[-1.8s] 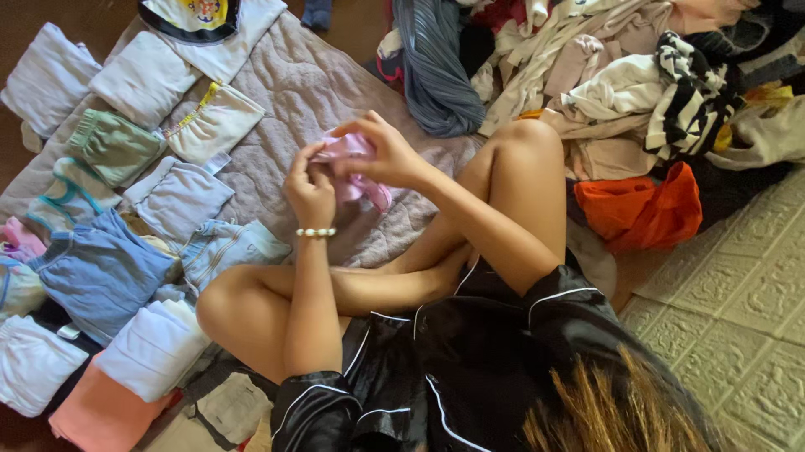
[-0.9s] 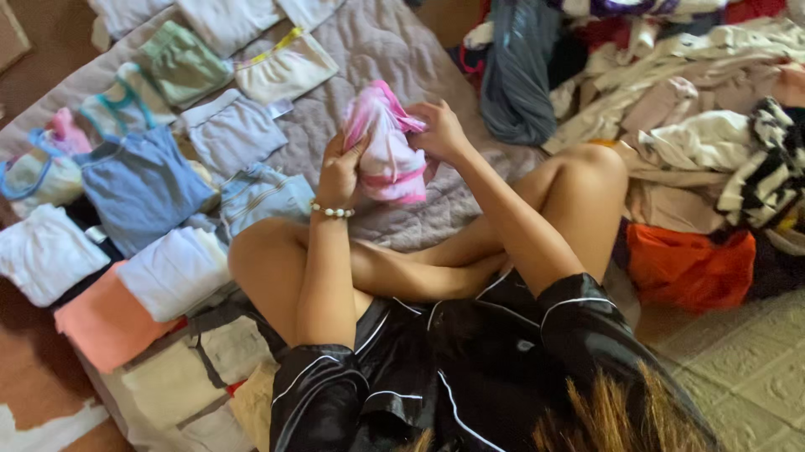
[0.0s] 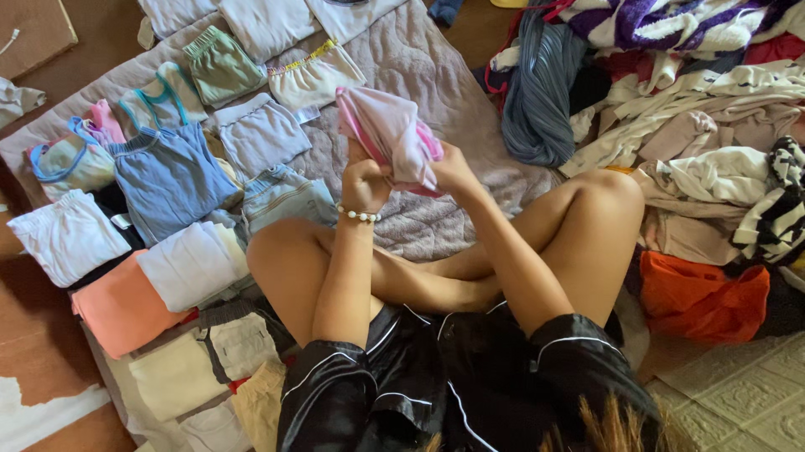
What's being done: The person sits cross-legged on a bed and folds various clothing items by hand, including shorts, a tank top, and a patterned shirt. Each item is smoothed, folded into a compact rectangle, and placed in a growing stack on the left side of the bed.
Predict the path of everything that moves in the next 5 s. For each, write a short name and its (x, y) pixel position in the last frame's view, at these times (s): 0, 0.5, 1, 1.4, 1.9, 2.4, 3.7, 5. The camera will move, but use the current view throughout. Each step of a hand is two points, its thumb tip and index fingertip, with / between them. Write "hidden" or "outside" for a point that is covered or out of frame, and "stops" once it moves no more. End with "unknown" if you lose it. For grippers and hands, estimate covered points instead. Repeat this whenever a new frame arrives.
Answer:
light pink tank top with bright pink trim: (389, 138) (379, 132) (346, 142) (430, 165) (426, 165) (460, 121) (406, 127) (403, 148)
left hand: (380, 169)/(367, 110) (398, 155)/(380, 118) (345, 142)/(319, 110) (439, 208)/(438, 166) (389, 156)/(387, 146) (320, 126)/(334, 127) (320, 145)/(325, 140) (364, 135)/(370, 137)
right hand: (414, 164)/(419, 151) (436, 138)/(437, 121) (413, 200)/(417, 197) (419, 159)/(404, 155) (463, 147)/(441, 141) (604, 67)/(582, 65) (508, 131)/(508, 137) (435, 160)/(442, 149)

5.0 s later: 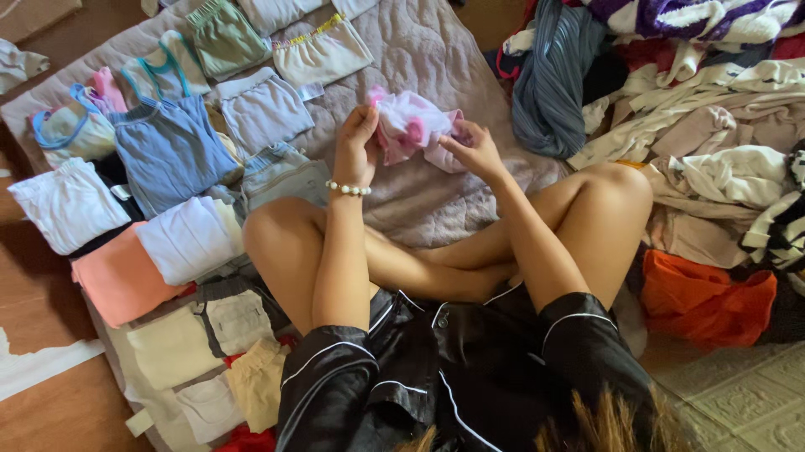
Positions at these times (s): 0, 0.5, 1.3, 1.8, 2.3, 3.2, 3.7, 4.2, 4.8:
light pink tank top with bright pink trim: (413, 127) (421, 117) (424, 38) (434, 127) (435, 128) (427, 114) (419, 115) (425, 115) (422, 45)
left hand: (372, 110)/(379, 113) (394, 140)/(395, 60) outside (340, 158)/(334, 144) (357, 113)/(355, 107) (289, 73)/(308, 75) (372, 146)/(366, 137) (378, 130)/(376, 117) (331, 97)/(324, 95)
right hand: (444, 141)/(452, 130) (447, 134)/(426, 134) outside (500, 173)/(495, 152) (498, 83)/(513, 68) (553, 87)/(562, 55) (419, 93)/(416, 74) (407, 73)/(405, 72) outside

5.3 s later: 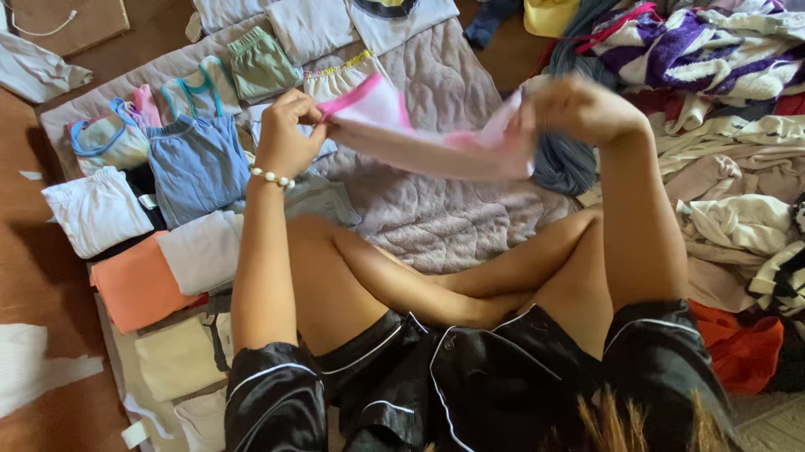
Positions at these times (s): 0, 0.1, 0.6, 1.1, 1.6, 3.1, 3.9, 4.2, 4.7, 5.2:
light pink tank top with bright pink trim: (428, 141) (448, 126) (463, 128) (494, 116) (449, 132) (447, 122) (440, 138) stops
left hand: (327, 122)/(321, 121) (324, 117)/(315, 118) (349, 155)/(357, 102) (414, 175)/(384, 123) (356, 157)/(340, 142) (332, 143)/(336, 141) (381, 187)/(380, 177) (396, 186)/(394, 173) (401, 185)/(400, 178) (401, 193)/(400, 184)
right hand: (534, 98)/(523, 105) (552, 59)/(542, 63) (586, 80)/(588, 63) (497, 31)/outside (520, 172)/(540, 162) (552, 168)/(554, 159) (512, 205)/(511, 198) stops

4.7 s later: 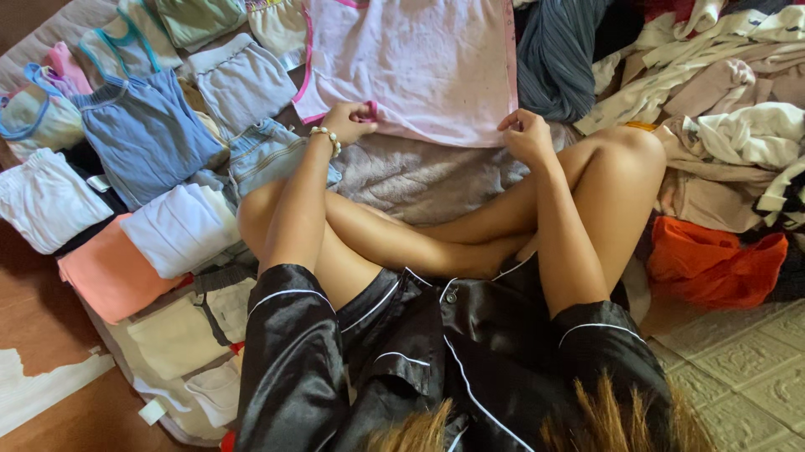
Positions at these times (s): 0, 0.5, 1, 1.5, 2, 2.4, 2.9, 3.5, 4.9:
light pink tank top with bright pink trim: (414, 69) (415, 70) (417, 65) (412, 53) (411, 50) (411, 64) (414, 71) (418, 77) (413, 102)
left hand: (375, 127)/(373, 118) (377, 138)/(374, 127) (309, 110)/(311, 98) (292, 95)/(295, 90) (283, 72)/(283, 76) (285, 122)/(284, 114) (300, 126)/(287, 109) (299, 47)/(294, 45) (287, 63)/(283, 59)
right hand: (512, 133)/(504, 129) (508, 137)/(501, 135) (507, 144)/(503, 136) (524, 90)/(519, 86) (510, 79)/(521, 63) (516, 80)/(522, 65) (509, 98)/(520, 73) (483, 38)/outside (516, 76)/(528, 60)

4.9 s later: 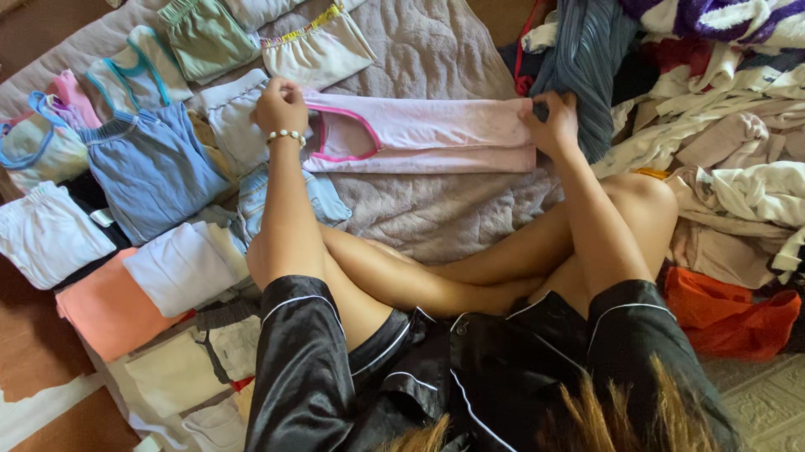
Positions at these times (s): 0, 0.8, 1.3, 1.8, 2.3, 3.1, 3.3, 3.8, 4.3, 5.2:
light pink tank top with bright pink trim: (424, 133) (424, 126) (468, 118) (452, 125) (452, 121) (453, 122) (473, 120) (480, 119) (478, 119) (471, 117)
left hand: (299, 92)/(295, 88) (402, 153)/(395, 135) (409, 156)/(398, 137) (412, 98)/(429, 108) (424, 116)/(423, 107) (425, 120)/(419, 110) (429, 127)/(422, 116) (458, 119)/(446, 117) (469, 119)/(461, 112) (446, 93)/(455, 101)
right hand: (527, 111)/(539, 97) (514, 110)/(525, 102) (558, 102)/(565, 105) (477, 115)/(489, 102) (457, 138)/(465, 103) (502, 126)/(508, 119) (519, 124)/(526, 118) (524, 122)/(537, 112) (554, 99)/(543, 109) (500, 110)/(513, 103)

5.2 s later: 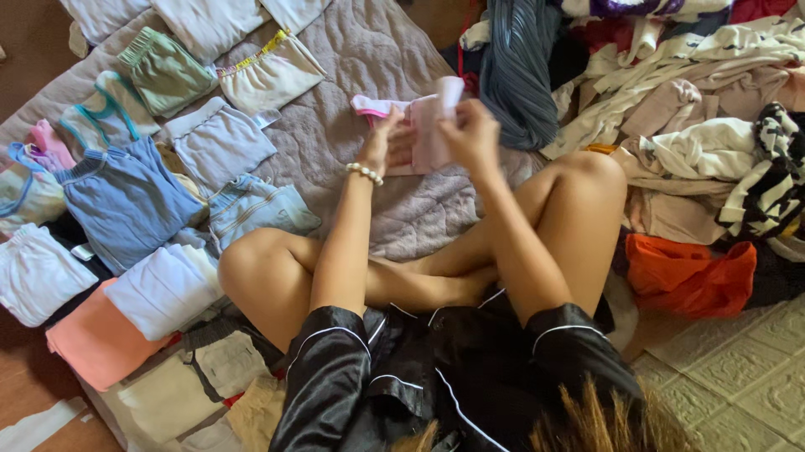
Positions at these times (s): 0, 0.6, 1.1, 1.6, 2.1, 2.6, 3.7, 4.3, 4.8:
light pink tank top with bright pink trim: (418, 131) (390, 134) (381, 137) (346, 152) (269, 221) (128, 267) (9, 211) outside outside
left hand: (391, 111)/(404, 117) (365, 129)/(374, 126) (356, 139)/(347, 139) (285, 142)/(325, 135) (206, 210)/(232, 186) (112, 302)/(113, 268) outside (36, 190)/outside (13, 192)/outside
right hand: (440, 121)/(452, 113) (369, 155)/(378, 114) (398, 134)/(418, 119) (356, 188)/(334, 181) (308, 187)/(297, 175) (155, 236)/(143, 214) (148, 220)/(143, 193) (146, 231)/(135, 206) (151, 197)/(145, 171)

